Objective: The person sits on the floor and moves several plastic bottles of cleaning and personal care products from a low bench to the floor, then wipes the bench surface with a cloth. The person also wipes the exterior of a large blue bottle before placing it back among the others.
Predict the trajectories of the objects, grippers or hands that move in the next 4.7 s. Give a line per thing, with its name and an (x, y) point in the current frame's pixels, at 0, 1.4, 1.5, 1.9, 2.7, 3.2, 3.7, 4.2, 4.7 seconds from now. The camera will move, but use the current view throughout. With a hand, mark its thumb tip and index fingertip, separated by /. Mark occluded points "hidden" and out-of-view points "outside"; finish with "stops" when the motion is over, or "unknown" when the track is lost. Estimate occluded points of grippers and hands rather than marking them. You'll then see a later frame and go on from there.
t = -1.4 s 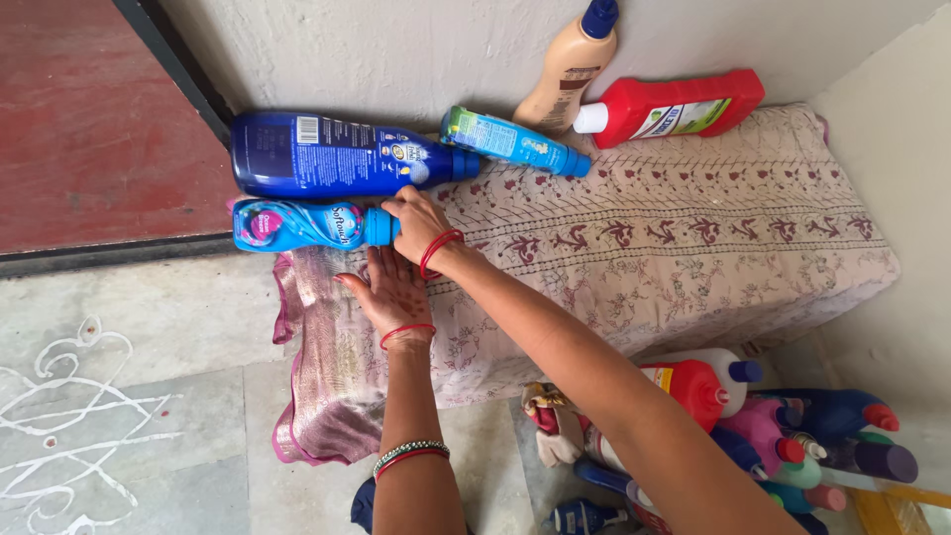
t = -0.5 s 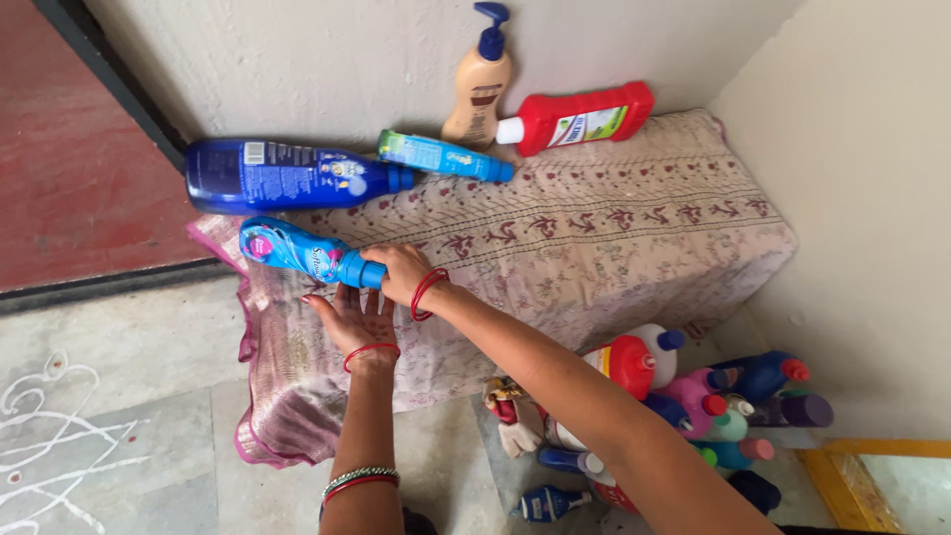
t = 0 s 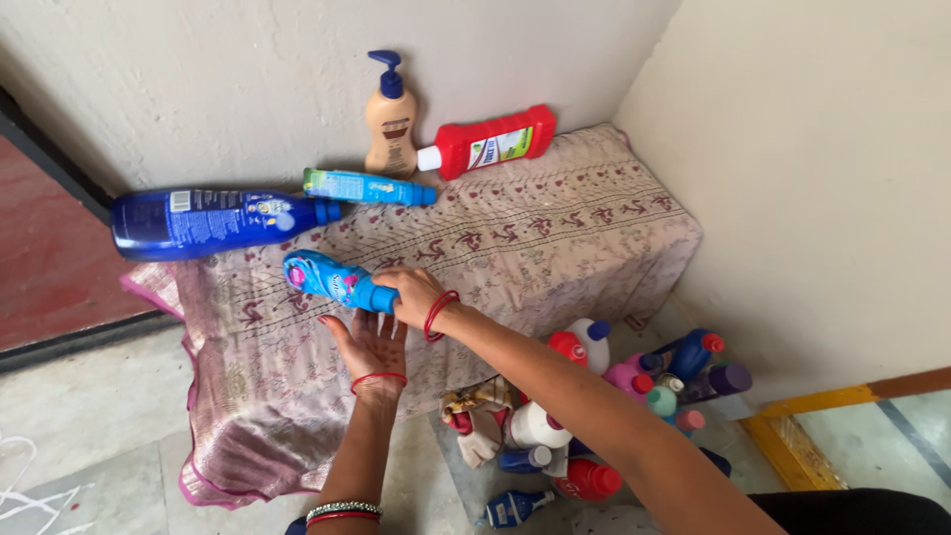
light blue bottle with pink label: (337, 281) (672, 346) (724, 355) (785, 403) (707, 462) (662, 454) (641, 455) (632, 448) (630, 439)
left hand: (322, 319)/(370, 288) (478, 373)/(534, 354) (502, 377)/(549, 356) (550, 389)/(595, 392) (615, 444)/(619, 465) (609, 460)/(609, 465) (601, 467)/(602, 472) (583, 457)/(600, 459) (582, 454)/(600, 456)
right hand: (393, 297)/(373, 279) (590, 397)/(559, 363) (616, 407)/(586, 368) (659, 439)/(631, 397) (668, 465)/(644, 444) (640, 467)/(626, 451) (627, 470)/(610, 454) (614, 463)/(602, 442) (618, 463)/(602, 436)

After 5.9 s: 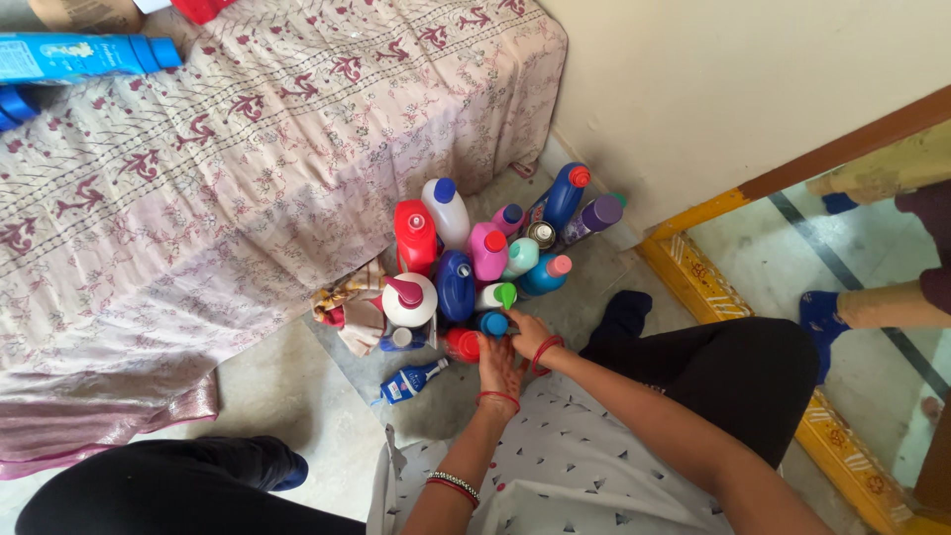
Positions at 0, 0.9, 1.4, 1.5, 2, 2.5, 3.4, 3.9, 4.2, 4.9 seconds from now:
light blue bottle with pink label: (492, 324) (494, 351) stops
light blue bottle with green base: (80, 55) (80, 55) (80, 55) (80, 55) (80, 55) (80, 55) (80, 55) (65, 73) (73, 89) (81, 85)
left hand: (475, 336)/(499, 326) (465, 322)/(494, 312) (371, 285)/(406, 260) (330, 280)/(371, 252) (215, 219)/(259, 200) (160, 159)/(211, 138) (146, 137)/(202, 103) (134, 133)/(189, 100) (114, 137)/(152, 95) (146, 148)/(176, 116)
right hand: (517, 336)/(503, 307) (512, 333)/(493, 306) (426, 287)/(402, 261) (396, 280)/(366, 250) (283, 215)/(259, 187) (229, 157)/(217, 133) (231, 112)/(208, 81) (217, 93)/(175, 41) (223, 101)/(183, 70) (215, 95)/(192, 77)

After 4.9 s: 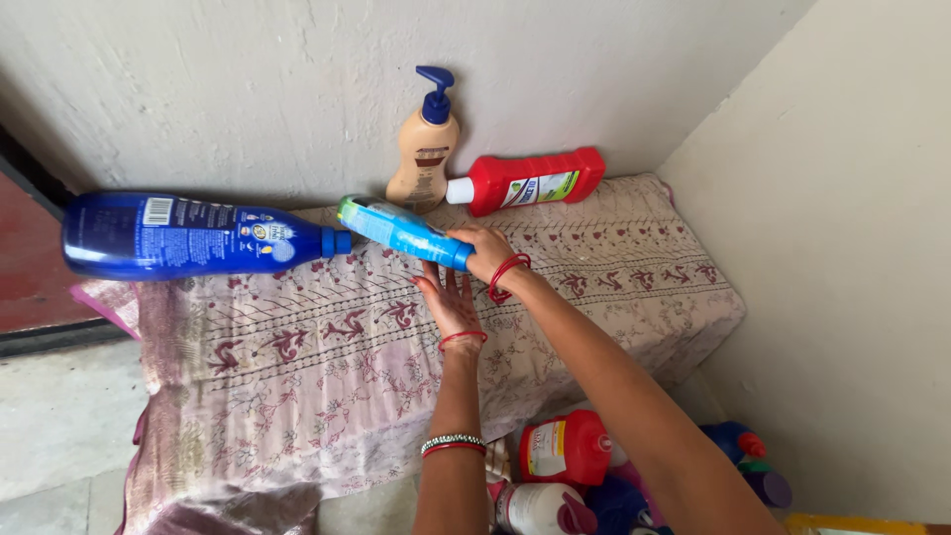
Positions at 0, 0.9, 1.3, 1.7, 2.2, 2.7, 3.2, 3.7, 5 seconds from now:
light blue bottle with green base: (403, 233) (443, 282) (515, 316) (629, 377) (726, 465) (727, 439) (669, 404) (630, 396) (599, 409)
left hand: (413, 283)/(425, 256) (410, 327)/(445, 285) (457, 345)/(496, 309) (552, 382)/(593, 360) (647, 452)/(666, 445) (655, 407)/(664, 412) (626, 361)/(626, 376) (601, 362)/(603, 376) (583, 370)/(588, 402)
right hand: (462, 251)/(449, 232) (500, 282)/(467, 266) (553, 313)/(520, 294) (647, 377)/(612, 352) (722, 474)/(692, 444) (708, 451)/(699, 415) (660, 407)/(656, 384) (625, 397)/(621, 379) (599, 411)/(591, 394)

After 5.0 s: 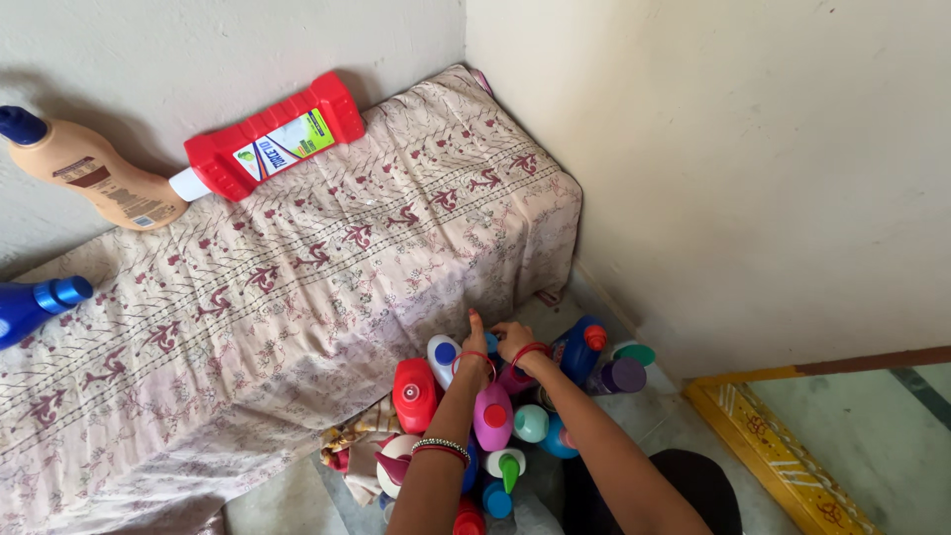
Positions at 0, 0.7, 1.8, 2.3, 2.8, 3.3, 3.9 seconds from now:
light blue bottle with green base: (492, 346) (499, 346) (503, 366) stops
left hand: (469, 311)/(492, 338) (479, 300)/(481, 319) (364, 355)/(392, 355) (177, 426)/(245, 391) (144, 406)/(209, 372) (50, 404)/(137, 349) (99, 368)/(133, 333)
right hand: (501, 345)/(493, 329) (509, 328)/(498, 318) (397, 414)/(373, 370) (264, 455)/(223, 421) (215, 409)/(188, 393) (201, 357)/(172, 320) (172, 324)/(139, 288)

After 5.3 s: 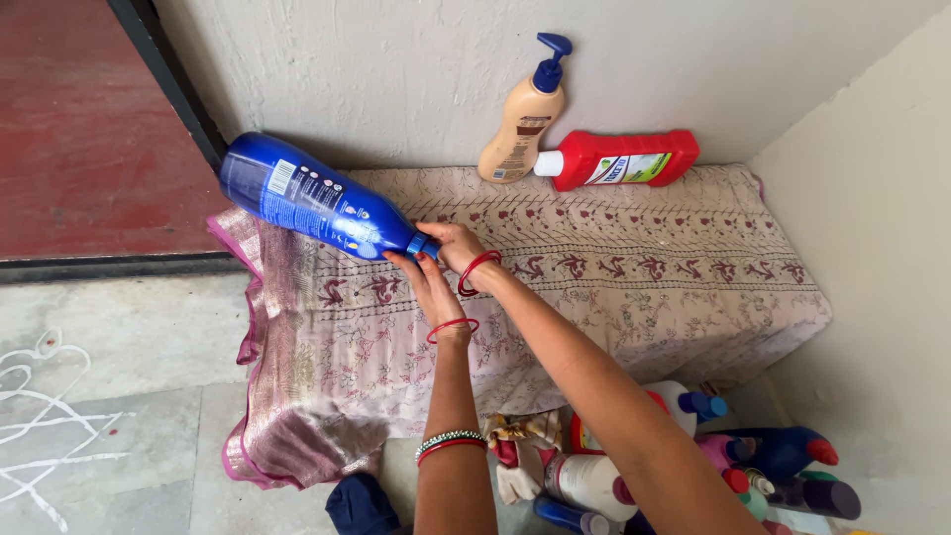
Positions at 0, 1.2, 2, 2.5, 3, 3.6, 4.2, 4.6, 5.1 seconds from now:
large dark blue bottle: (316, 201) (493, 287) (675, 333) (778, 353) (920, 397) (810, 401) (765, 387) (758, 390) (757, 389)
left hand: (419, 255)/(384, 252) (539, 331)/(512, 306) (650, 375)/(647, 354) (734, 395)/(731, 380) (846, 408)/(827, 375) (781, 392)/(763, 377) (743, 379)/(736, 382) (737, 378)/(721, 381) (733, 378)/(729, 396)
right hand: (430, 253)/(417, 224) (543, 325)/(532, 298) (675, 372)/(669, 337) (760, 402)/(755, 363) (872, 418)/(866, 381) (779, 401)/(774, 377) (727, 384)/(735, 372) (715, 392)/(729, 373) (719, 390)/(732, 371)

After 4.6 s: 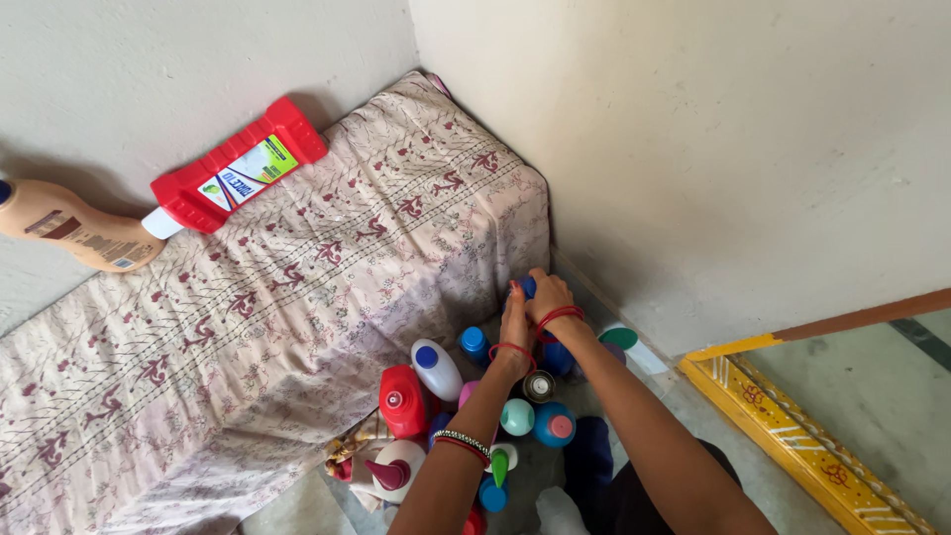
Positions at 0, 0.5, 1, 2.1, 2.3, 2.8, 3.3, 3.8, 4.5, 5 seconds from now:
large dark blue bottle: (529, 290) (533, 287) (533, 290) (512, 318) stops
red bottle with white cap: (238, 168) (238, 168) (238, 168) (238, 168) (238, 168) (238, 168) (238, 168) (260, 161) (258, 166) (245, 196)
left hand: (513, 286)/(524, 285) (516, 284)/(542, 293) (499, 278)/(522, 286) (344, 295)/(385, 284) (281, 306)/(330, 289) (133, 314)/(201, 281) (147, 272)/(220, 233) (152, 269)/(213, 218) (179, 267)/(242, 221) (162, 280)/(227, 232)
right hand: (522, 300)/(533, 271) (526, 295)/(537, 266) (540, 299)/(541, 264) (419, 329)/(395, 298) (362, 326)/(336, 305) (283, 294)/(245, 264) (245, 247)/(208, 216) (236, 232)/(201, 195) (262, 254)/(234, 214) (261, 254)/(221, 221)

